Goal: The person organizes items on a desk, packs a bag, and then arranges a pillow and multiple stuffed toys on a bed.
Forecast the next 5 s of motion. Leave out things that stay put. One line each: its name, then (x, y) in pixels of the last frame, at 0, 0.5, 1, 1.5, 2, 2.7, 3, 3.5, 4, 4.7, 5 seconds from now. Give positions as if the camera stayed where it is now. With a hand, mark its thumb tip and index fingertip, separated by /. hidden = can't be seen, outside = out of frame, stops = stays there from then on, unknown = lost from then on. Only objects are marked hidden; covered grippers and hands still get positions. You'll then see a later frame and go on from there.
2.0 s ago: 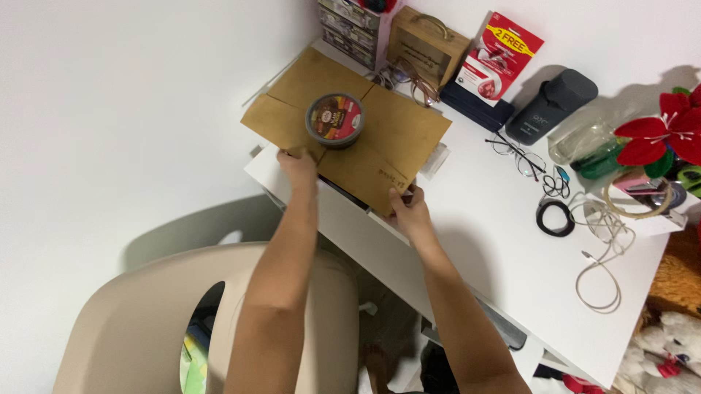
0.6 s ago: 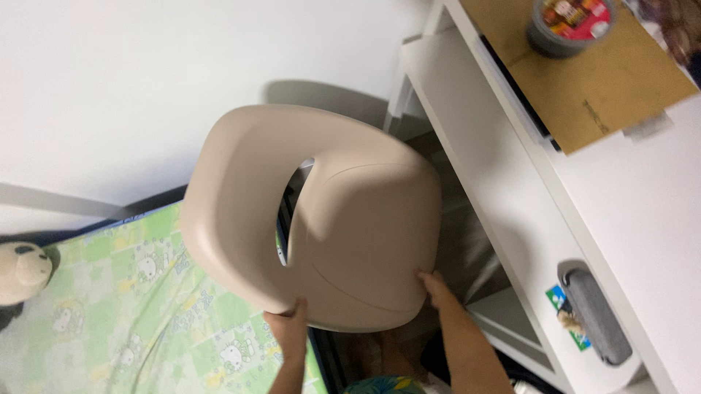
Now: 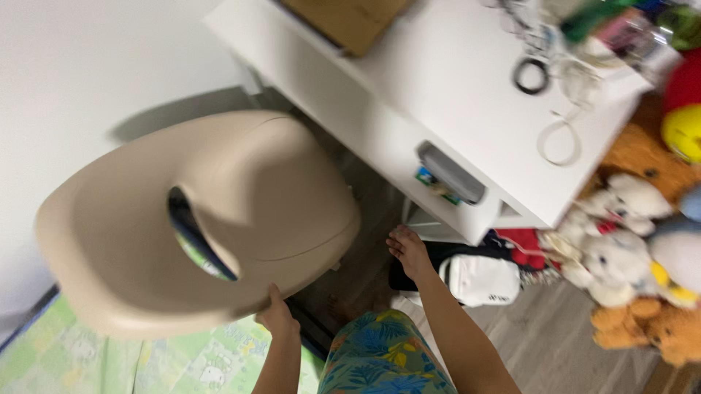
beige swivel chair: (214, 219) (218, 199) stops
black and white Yonex backpack: (466, 274) (466, 274) (466, 274) (473, 276) (462, 294) (452, 292) (449, 294) (448, 299) (460, 353) (272, 368) (193, 255)
left hand: (273, 284)/(259, 304) (427, 244)/(426, 241) (442, 286)/(436, 281) (468, 272)/(442, 247) (440, 297)/(436, 289) (437, 311)/(423, 296) (413, 312)/(415, 302) (432, 312)/(437, 302) (393, 379)/(398, 369) outside (226, 381)/(208, 393)
right hand: (398, 234)/(398, 226) (486, 241)/(485, 238) (487, 299)/(485, 293) (502, 280)/(517, 284) (488, 299)/(496, 292) (490, 267)/(501, 268) (486, 280)/(481, 280) (492, 297)/(474, 300) (509, 347)/(511, 333) (343, 315)/(290, 283) (92, 150)/(87, 130)

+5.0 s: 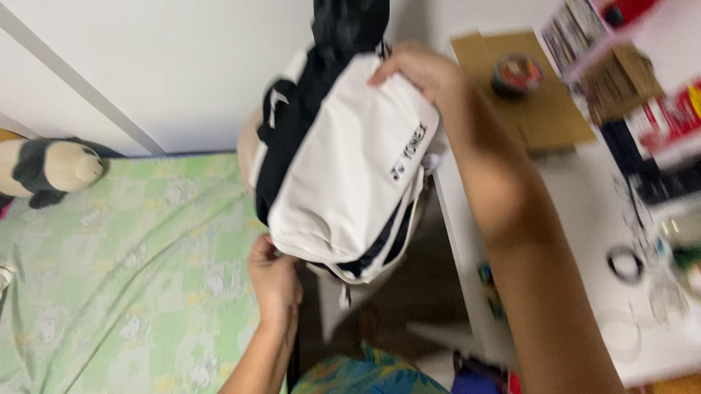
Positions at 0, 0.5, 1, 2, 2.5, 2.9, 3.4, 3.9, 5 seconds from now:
beige swivel chair: (250, 148) (250, 148) (250, 148) (288, 163) (278, 189) (281, 190) (331, 178) (339, 176) (353, 177)
black and white Yonex backpack: (345, 164) (322, 137) (333, 118) (347, 125) (410, 136) stops
left hand: (297, 242)/(288, 235) (287, 194)/(281, 188) (280, 145)/(280, 139) (293, 232)/(275, 232) (286, 226)/(275, 222) (303, 241)/(296, 239) (356, 243)/(355, 242) (370, 244)/(366, 247) (351, 201)/(335, 199)
right hand: (374, 79)/(372, 73) (334, 91)/(338, 88) (374, 85)/(380, 84) (383, 124)/(413, 108) (382, 251)/(389, 254) (396, 253)/(389, 256) (438, 243)/(432, 242) (482, 230)/(470, 223) (429, 246)/(424, 248)

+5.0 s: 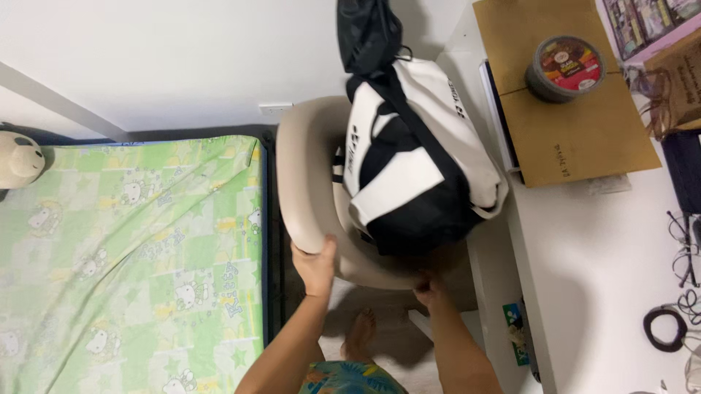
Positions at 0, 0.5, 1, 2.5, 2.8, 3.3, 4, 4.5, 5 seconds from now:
beige swivel chair: (334, 208) (345, 193) stops
left hand: (331, 239)/(312, 232) (317, 265)/(284, 241) outside outside outside outside outside outside outside
right hand: (428, 267)/(421, 269) (420, 283)/(407, 292) (328, 324)/(324, 321) outside outside outside outside outside outside

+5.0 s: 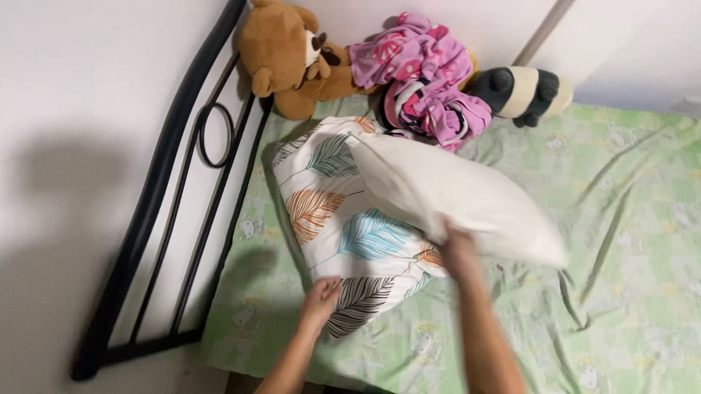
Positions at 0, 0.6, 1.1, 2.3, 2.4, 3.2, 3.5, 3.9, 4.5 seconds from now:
plain white pillow: (460, 199) (460, 258) (482, 257) (433, 272) (427, 273) stops
leaf-patterned pillow: (345, 224) (332, 219) (336, 209) (451, 283) (440, 289) (496, 278) (469, 308) (454, 354) outside
left hand: (339, 287)/(338, 282) (337, 278)/(323, 289) (295, 185)/(299, 187) (351, 272)/(344, 269) (352, 287)/(346, 289) (496, 142)/(499, 103) (463, 248)/(468, 213) (372, 368)/(409, 314) outside
right hand: (432, 237)/(442, 220) (495, 316)/(492, 314) (504, 323)/(504, 325) (497, 351)/(505, 348) (525, 316)/(545, 330) (562, 354)/(542, 340) (604, 390)/(580, 367) outside unknown

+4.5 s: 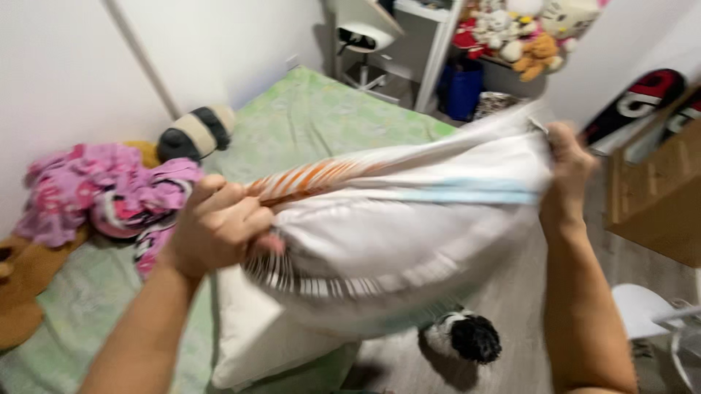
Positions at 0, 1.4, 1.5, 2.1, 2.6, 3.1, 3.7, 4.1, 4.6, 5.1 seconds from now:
leaf-patterned pillow: (400, 230) (460, 255) (465, 259) (438, 225) (391, 184) (384, 185) (384, 166) (390, 159) (391, 152) (396, 155)
left hand: (284, 230)/(241, 221) (410, 233)/(405, 229) (399, 221)/(396, 222) (364, 188)/(359, 179) (312, 138)/(313, 130) (393, 121)/(377, 113) (327, 164)/(330, 144) (328, 164)/(340, 143) (403, 157)/(391, 142) (364, 149)/(349, 148)
right hand: (557, 139)/(547, 131) (462, 251)/(461, 239) (490, 249)/(483, 235) (504, 180)/(504, 156) (457, 112)/(456, 97) (419, 106)/(416, 110) (413, 123)/(409, 108) (434, 153)/(426, 140) (434, 145)/(434, 147) (404, 131)/(401, 123)

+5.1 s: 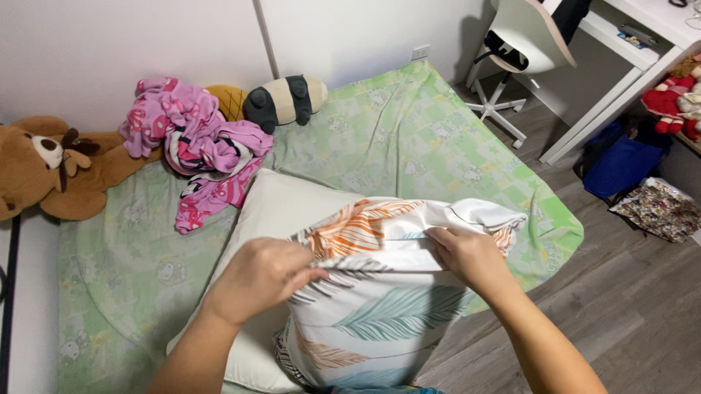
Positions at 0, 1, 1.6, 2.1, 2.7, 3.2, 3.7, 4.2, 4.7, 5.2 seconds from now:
leaf-patterned pillow: (383, 293) (455, 189) (390, 209) stops
green patterned bed sheet: (367, 164) (367, 164) (367, 164) (143, 298) (167, 300) (182, 296) (171, 303) (170, 306) (163, 298) (163, 298)
left hand: (324, 279)/(305, 267) (379, 240)/(357, 248) (214, 368)/(211, 377) outside outside outside outside outside outside outside

